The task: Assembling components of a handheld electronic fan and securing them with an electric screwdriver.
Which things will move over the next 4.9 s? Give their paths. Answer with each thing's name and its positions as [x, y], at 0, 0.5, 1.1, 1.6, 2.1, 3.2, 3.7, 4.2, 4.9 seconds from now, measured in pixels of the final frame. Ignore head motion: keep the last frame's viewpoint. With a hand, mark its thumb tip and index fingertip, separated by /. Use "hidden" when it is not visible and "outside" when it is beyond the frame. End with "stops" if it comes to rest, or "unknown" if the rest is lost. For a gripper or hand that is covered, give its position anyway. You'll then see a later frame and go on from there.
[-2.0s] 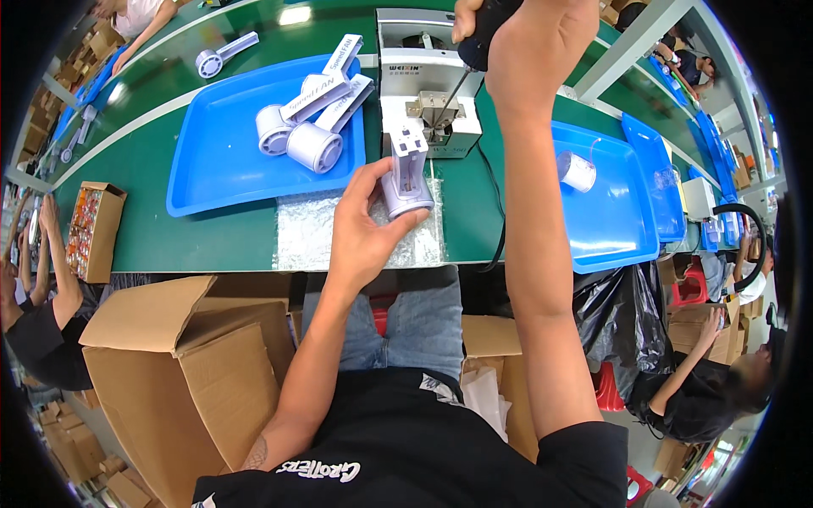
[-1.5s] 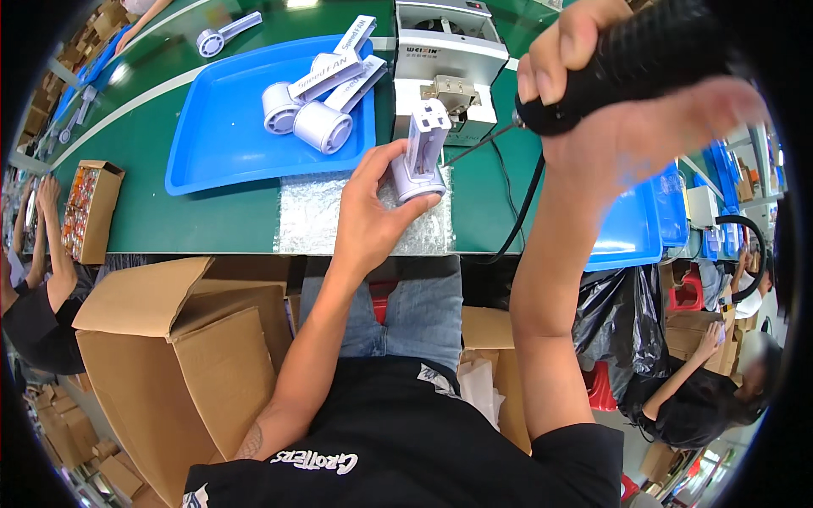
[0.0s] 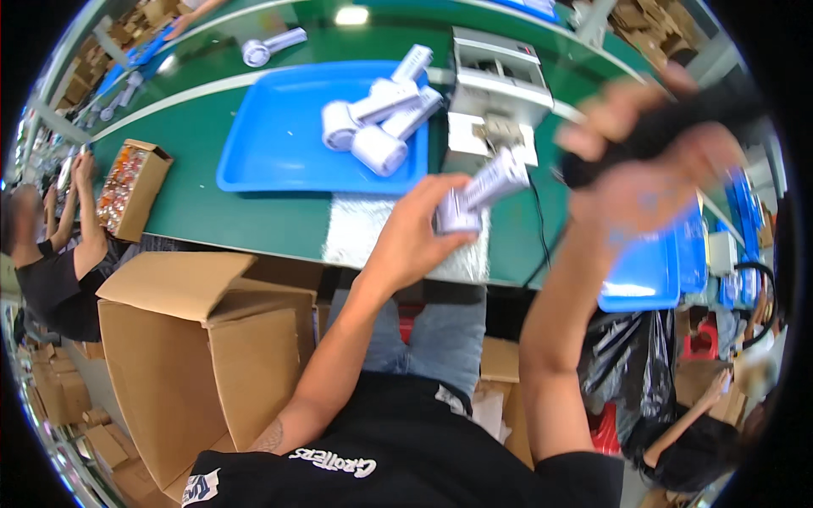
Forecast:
black electric screwdriver: [661, 127] [706, 171] [690, 139] [590, 48] [657, 111] [672, 100] [586, 56] [598, 109] [606, 109]
white handheld fan: [476, 194] [348, 1] [356, 31] stops
white handheld fan: [362, 114] [362, 114] [380, 109] [354, 109] [472, 191] [474, 187] [465, 189] stops
left hand: [473, 242]/[471, 185] [339, 38]/[335, 8] [359, 140]/[369, 97] [374, 164]/[340, 112] [467, 229]/[453, 174] [468, 232]/[456, 178] [462, 232]/[448, 179] [467, 230]/[456, 174] [465, 232]/[452, 175]
right hand: [747, 198]/[679, 80] [734, 192]/[689, 134] [706, 156]/[652, 112] [661, 2]/outside [735, 114]/[654, 37] [731, 110]/[670, 53] [659, 6]/outside [729, 147]/[653, 35] [725, 96]/[582, 30]

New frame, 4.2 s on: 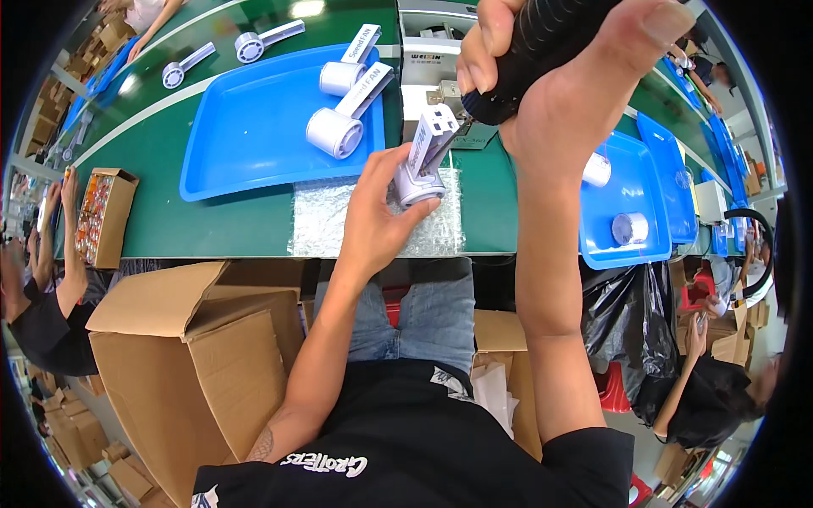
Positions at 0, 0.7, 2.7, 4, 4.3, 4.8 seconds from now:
black electric screwdriver: [540, 48] [547, 44] [536, 48] [750, 229] [696, 93] outside
white handheld fan: [424, 159] [419, 158] [420, 158] [265, 66] [281, 28] [289, 33]
white handheld fan: [347, 114] [347, 114] [347, 114] [347, 114] [347, 114] [332, 107]
left hand: [434, 204]/[414, 148] [432, 206]/[411, 150] [429, 201]/[406, 147] [294, 156]/[296, 81] [274, 54]/[274, 25] [342, 137]/[300, 118]
right hand: [700, 74]/outside [679, 4]/outside unknown

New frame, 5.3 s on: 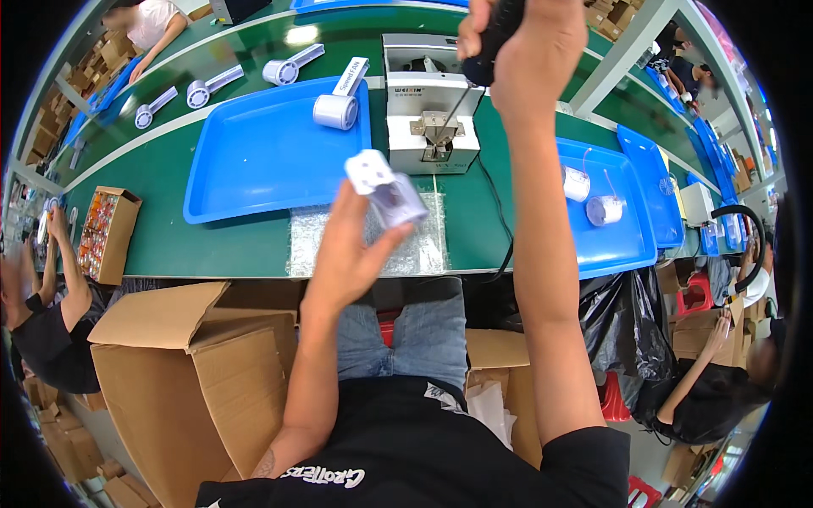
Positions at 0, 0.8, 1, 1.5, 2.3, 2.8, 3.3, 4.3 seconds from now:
black electric screwdriver: [495, 36] [557, 99] [546, 97] [527, 99] [481, 59] [574, 91] [508, 102] [511, 103]
white handheld fan: [387, 193] [427, 191] [425, 193] [424, 192] [417, 189] stops
left hand: [406, 229]/[385, 179] [430, 230]/[417, 183] [430, 232]/[416, 185] [432, 232]/[418, 184] [424, 229]/[409, 185] [427, 231]/[413, 182] stops
right hand: outside [672, 90]/[532, 19] [658, 111]/[550, 30] [646, 102]/[489, 29] outside [707, 106]/[576, 5] [657, 111]/[528, 3] [580, 28]/[471, 10]

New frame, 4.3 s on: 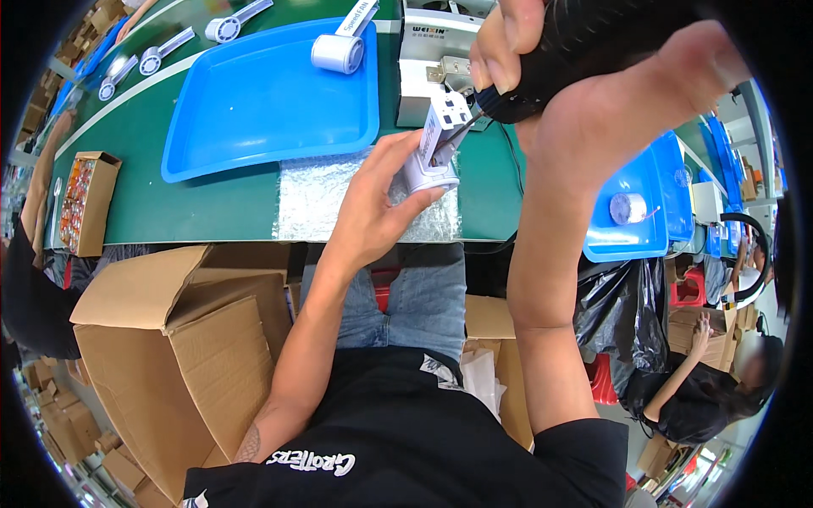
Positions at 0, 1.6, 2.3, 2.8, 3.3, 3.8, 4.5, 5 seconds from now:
black electric screwdriver: [591, 51] outside [653, 76] [583, 53] [575, 58] [607, 57] [535, 40] [754, 220]
white handheld fan: [436, 145] [430, 145] [434, 143] [434, 144] [435, 143] [436, 144] [438, 146] [276, 94]

